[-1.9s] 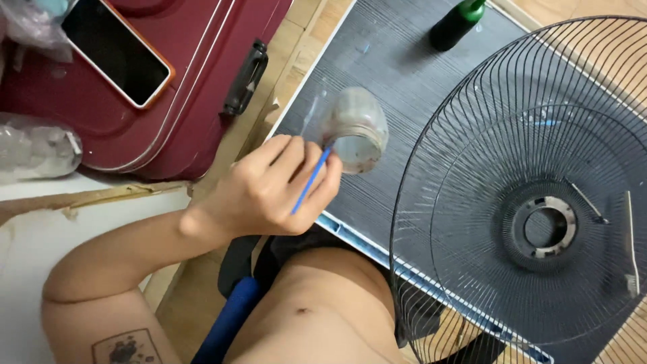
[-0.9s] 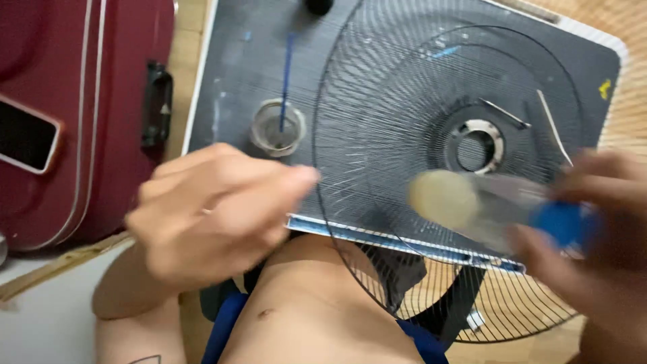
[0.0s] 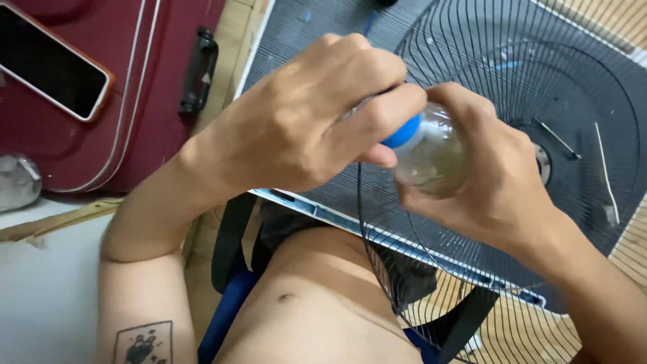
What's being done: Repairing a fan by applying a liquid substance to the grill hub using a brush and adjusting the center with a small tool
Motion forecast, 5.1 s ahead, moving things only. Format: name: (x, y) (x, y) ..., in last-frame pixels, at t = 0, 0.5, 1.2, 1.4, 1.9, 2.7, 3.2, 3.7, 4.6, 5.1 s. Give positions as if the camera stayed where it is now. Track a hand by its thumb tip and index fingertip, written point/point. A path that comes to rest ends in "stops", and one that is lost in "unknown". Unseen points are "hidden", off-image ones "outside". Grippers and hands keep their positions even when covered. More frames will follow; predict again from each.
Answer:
clear plastic bottle of yellowish liquid: (430, 150) (399, 138) (405, 130) (400, 127) (400, 127) (398, 125) (398, 125) (413, 115) hidden hidden
blue bottle cap: (400, 129) (337, 103) (331, 110) (281, 77) (241, 75) (257, 82) (277, 85) (321, 71) hidden hidden
left hand: (403, 169)/(422, 98) (346, 120)/(325, 102) (329, 122)/(343, 86) (300, 106)/(291, 46) (258, 98)/(234, 50) (274, 103)/(255, 58) (289, 108)/(277, 55) (342, 103)/(322, 44) (258, 167)/(228, 134) unknown
right hand: (404, 191)/(437, 92) (385, 149)/(405, 86) (389, 145)/(409, 82) (399, 148)/(410, 86) (400, 147)/(410, 91) (404, 148)/(410, 86) (403, 144)/(408, 84) (386, 143)/(420, 57) unknown

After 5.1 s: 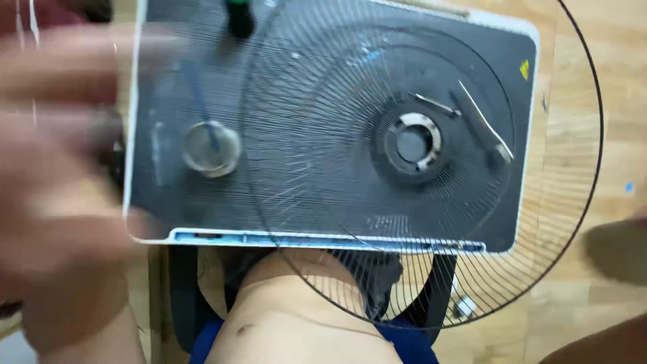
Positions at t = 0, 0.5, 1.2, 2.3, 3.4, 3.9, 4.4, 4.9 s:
small clear jar: (212, 149) (215, 156) (242, 89) (389, 151) (351, 134) (351, 139) (352, 133) (350, 131)
blue-handled paintbrush: (203, 109) (217, 114) hidden (472, 115) (397, 109) (426, 119) (389, 100) (388, 97)
black wire fan grill: (412, 143) (412, 143) (412, 143) (408, 141) (405, 128) stops

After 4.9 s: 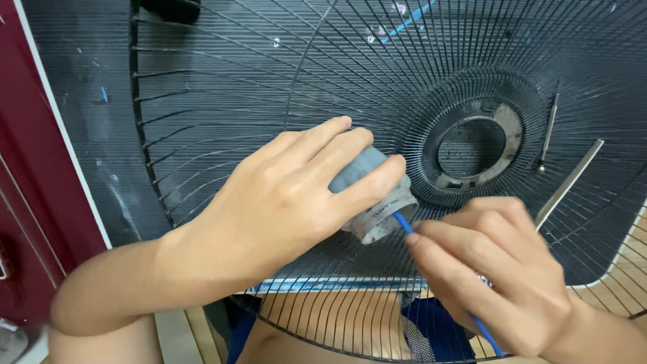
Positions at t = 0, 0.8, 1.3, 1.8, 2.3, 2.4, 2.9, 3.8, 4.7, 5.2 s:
blue-handled paintbrush: (440, 273) (436, 260) (437, 262) (448, 269) (440, 270) (425, 281) (533, 213) (432, 293) (440, 295) (520, 271)
left hand: (348, 168)/(390, 164) (323, 200)/(385, 155) (324, 210)/(386, 156) (333, 216)/(391, 155) (330, 217)/(391, 155) (330, 217)/(390, 156) (311, 217)/(381, 160) (333, 180)/(385, 175) (320, 175)/(391, 169) (324, 172)/(386, 168)
right hand: (420, 271)/(411, 246) (427, 274)/(415, 245) (434, 282)/(415, 241) (437, 284)/(422, 249) (439, 300)/(417, 259) (437, 302)/(414, 260) (601, 210)/(558, 212) (425, 298)/(418, 266) (444, 319)/(428, 276) (510, 276)/(484, 253)

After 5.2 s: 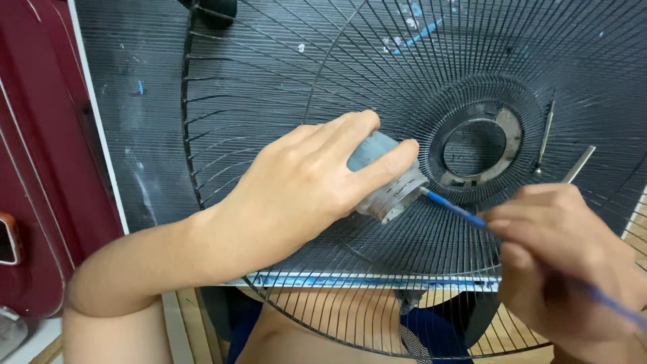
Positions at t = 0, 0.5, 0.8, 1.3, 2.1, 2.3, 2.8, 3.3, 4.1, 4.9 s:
small clear jar: (386, 178) (382, 183) (379, 193) (377, 186) (376, 185) (377, 184) (379, 184) (378, 184) (381, 180) (381, 180)
blue-handled paintbrush: (521, 246) (606, 145) (601, 131) (584, 156) (587, 158) (588, 143) (559, 213) (561, 215) (570, 221) (583, 219)
left hand: (346, 155)/(404, 149) (348, 209)/(396, 144) (340, 227)/(393, 151) (340, 224)/(388, 145) (345, 225)/(390, 145) (346, 223)/(390, 146) (350, 226)/(391, 143) (349, 226)/(392, 143) (357, 217)/(391, 144) (360, 217)/(392, 142)
right hand: (512, 248)/(488, 233) outside/(637, 137) (587, 116)/(557, 124) (548, 140)/(532, 142) (532, 145)/(516, 152) (550, 132)/(529, 137) (508, 179)/(497, 178) (504, 183)/(493, 176) (511, 193)/(497, 192) (529, 189)/(515, 193)

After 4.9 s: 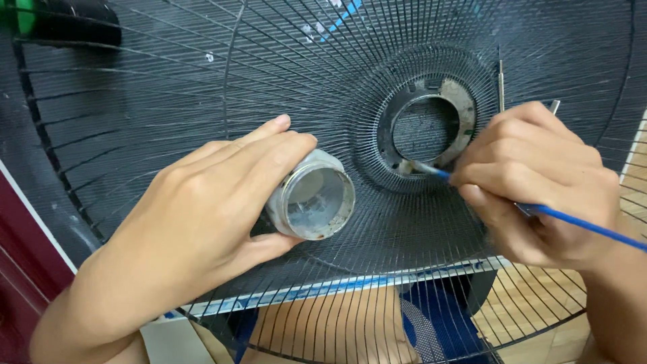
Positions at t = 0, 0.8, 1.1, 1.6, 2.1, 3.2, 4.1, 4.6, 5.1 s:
small clear jar: (309, 195) (318, 222) (322, 242) (311, 241) (303, 213) (304, 203) stops
blue-handled paintbrush: (531, 207) outside outside (373, 326) (544, 118) (536, 125) (535, 141) (531, 145) (530, 126)
left hand: (298, 239)/(308, 153) (316, 266)/(320, 189) (311, 273)/(321, 211) (292, 267)/(304, 212) (281, 251)/(298, 170) (300, 243)/(297, 155) stops
right hand: (466, 180)/(456, 185) outside outside/(583, 315) (353, 339)/(357, 320) (588, 88)/(551, 108) (531, 119)/(501, 125) (539, 127)/(515, 139) (530, 131)/(494, 139) (527, 126)/(492, 129)

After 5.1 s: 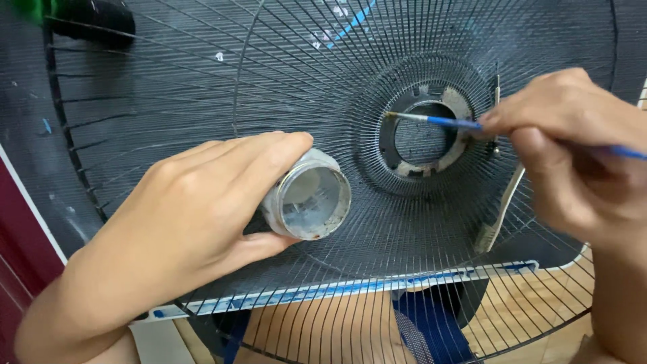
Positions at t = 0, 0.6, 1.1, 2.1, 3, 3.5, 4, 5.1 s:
blue-handled paintbrush: (521, 132) (523, 145) (518, 174) (486, 208) (539, 138) (541, 162) (495, 194) (493, 215)
right hand: (518, 132)/(486, 134) (519, 142)/(492, 145) (497, 161)/(477, 159) (505, 226)/(492, 224) (567, 136)/(523, 131) (520, 154)/(492, 152) (477, 195)/(464, 176) (479, 215)/(466, 204)

